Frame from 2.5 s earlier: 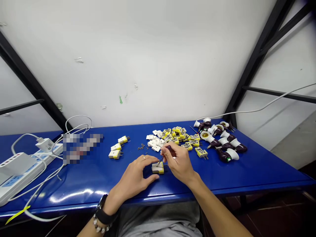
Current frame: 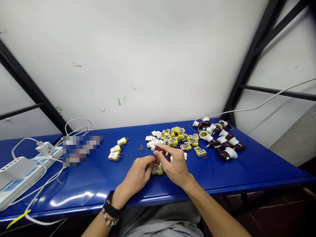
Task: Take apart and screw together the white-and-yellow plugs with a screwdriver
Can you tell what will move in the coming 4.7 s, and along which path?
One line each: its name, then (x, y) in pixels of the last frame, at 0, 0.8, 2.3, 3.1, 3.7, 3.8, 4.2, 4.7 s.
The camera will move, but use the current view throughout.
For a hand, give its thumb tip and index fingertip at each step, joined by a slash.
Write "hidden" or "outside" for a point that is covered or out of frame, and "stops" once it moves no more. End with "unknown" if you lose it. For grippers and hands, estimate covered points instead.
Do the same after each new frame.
dark-handled screwdriver: (159, 152) (159, 153) (176, 169) (172, 171) (172, 171) (172, 171) (178, 161) (191, 154)
white-and-yellow plug: (157, 170) (158, 170) (122, 160) stops
yellow plug body: (200, 152) (200, 152) (165, 169) (162, 171) stops
white plug cover: hidden hidden (150, 168) (159, 169) stops
left hand: (154, 162)/(157, 169) (156, 165)/(160, 168) (148, 162)/(155, 159) (157, 172)/(161, 168) (161, 172)/(164, 171) (161, 173)/(166, 172) (145, 155)/(147, 154) (153, 156)/(155, 157)
right hand: (155, 152)/(153, 148) (156, 150)/(155, 147) (172, 176)/(166, 167) (166, 177)/(160, 165) (166, 176)/(160, 166) (166, 177)/(160, 167) (167, 164)/(166, 155) (188, 149)/(183, 148)

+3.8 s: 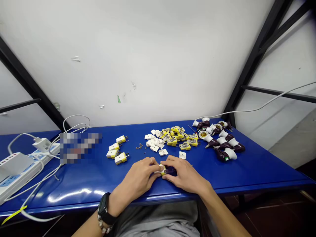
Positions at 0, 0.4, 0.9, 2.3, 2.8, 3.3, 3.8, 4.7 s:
dark-handled screwdriver: (171, 170) (177, 161) (190, 154) (166, 150) (162, 152) stops
left hand: (159, 173)/(164, 171) (144, 154)/(146, 153) (152, 155)/(154, 156) (157, 160)/(160, 158) (159, 163)/(163, 163) (158, 164)/(161, 165) (158, 164)/(163, 170) (157, 166)/(163, 170)
right hand: (165, 177)/(159, 167) (165, 164)/(165, 155) (188, 149)/(182, 148) (163, 147)/(163, 155) (156, 151)/(158, 158) (155, 154)/(157, 152) (156, 153)/(157, 150) (156, 153)/(154, 152)

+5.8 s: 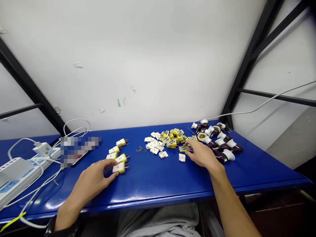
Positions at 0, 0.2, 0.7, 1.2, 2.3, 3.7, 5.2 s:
dark-handled screwdriver: (191, 143) (191, 144) (191, 147) (172, 163) (168, 166) (171, 152) (177, 146)
yellow plug body: (184, 149) (184, 149) (180, 148) (159, 168) stops
white plug cover: (163, 155) (163, 155) (164, 169) (145, 169) (157, 167) stops
left hand: (117, 171)/(118, 165) (132, 174)/(139, 161) (162, 173)/(165, 173) (144, 171)/(149, 163) (155, 171)/(159, 169) (139, 151)/(137, 153) (159, 160)/(161, 159)
right hand: (188, 151)/(185, 145) (187, 150)/(184, 144) (181, 151)/(180, 143) (163, 175)/(159, 161) (161, 175)/(156, 158) (161, 153)/(162, 148) (186, 138)/(184, 140)

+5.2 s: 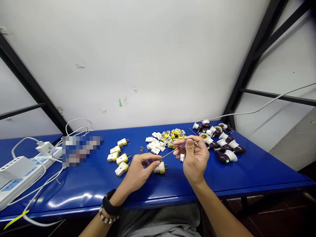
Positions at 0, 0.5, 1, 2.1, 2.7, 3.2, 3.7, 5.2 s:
dark-handled screwdriver: (179, 146) (170, 149) (164, 151) (162, 152) (157, 152) (158, 153) (159, 153) (200, 137)
yellow plug body: (160, 169) (160, 169) (160, 169) (160, 169) (159, 169) (159, 169) (159, 169) (149, 170)
white plug cover: (159, 167) (158, 167) (159, 168) (158, 168) (157, 168) (157, 169) (157, 168) (147, 169)
left hand: (160, 160)/(162, 159) (159, 165)/(163, 161) (156, 165)/(161, 165) (158, 161)/(159, 166) (156, 161)/(161, 164) (155, 163)/(158, 169) (155, 163)/(158, 169) (146, 173)/(149, 170)
right hand: (188, 138)/(185, 140) (170, 145)/(170, 147) (161, 148)/(160, 150) (157, 152)/(157, 151) (156, 153)/(152, 148) (156, 153)/(152, 151) (156, 153)/(155, 151) (192, 135)/(190, 133)

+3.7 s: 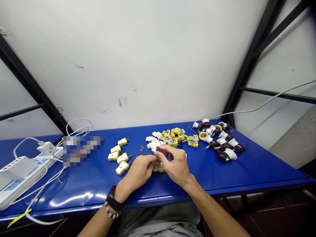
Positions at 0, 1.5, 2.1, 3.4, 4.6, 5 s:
dark-handled screwdriver: (159, 152) (199, 136) hidden (175, 161) stops
yellow plug body: (159, 168) (149, 169) hidden (128, 166) stops
white plug cover: (157, 167) (148, 167) hidden (126, 165) stops
yellow plug body: (193, 143) hidden (189, 148) (165, 165) stops
white plug cover: (183, 156) (183, 156) (183, 156) (159, 173) (147, 172) (149, 170)
left hand: (155, 162)/(158, 168) (147, 172)/(149, 169) (139, 170)/(144, 166) (161, 177)/(163, 171) (150, 176)/(151, 170) (149, 170)/(153, 164)
right hand: (156, 152)/(155, 150) (191, 134)/(190, 132) (194, 150)/(188, 147) (169, 169)/(166, 161) (167, 172)/(165, 162) (166, 172)/(165, 163)

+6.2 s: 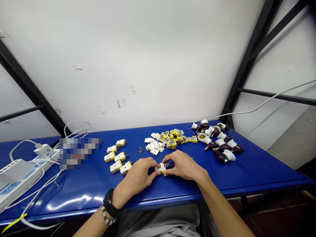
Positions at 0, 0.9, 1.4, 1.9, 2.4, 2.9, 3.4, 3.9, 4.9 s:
dark-handled screwdriver: (170, 165) (172, 163) (171, 156) (173, 151) (180, 140) (179, 142) (177, 145) (170, 145) (163, 148)
left hand: (159, 171)/(161, 169) (140, 154)/(144, 150) (137, 154)/(137, 156) (138, 154)/(136, 156) (154, 147)/(154, 148) (154, 147)/(155, 145) (161, 155)/(163, 154) (163, 163)/(165, 161) (159, 162)/(162, 167)
right hand: (164, 175)/(161, 166) (162, 176)/(165, 164) (161, 165)/(161, 153) (164, 150)/(164, 151) (187, 136)/(182, 140) (182, 137)/(177, 140) (181, 135)/(178, 141) (165, 142)/(166, 149) (156, 150)/(155, 146)

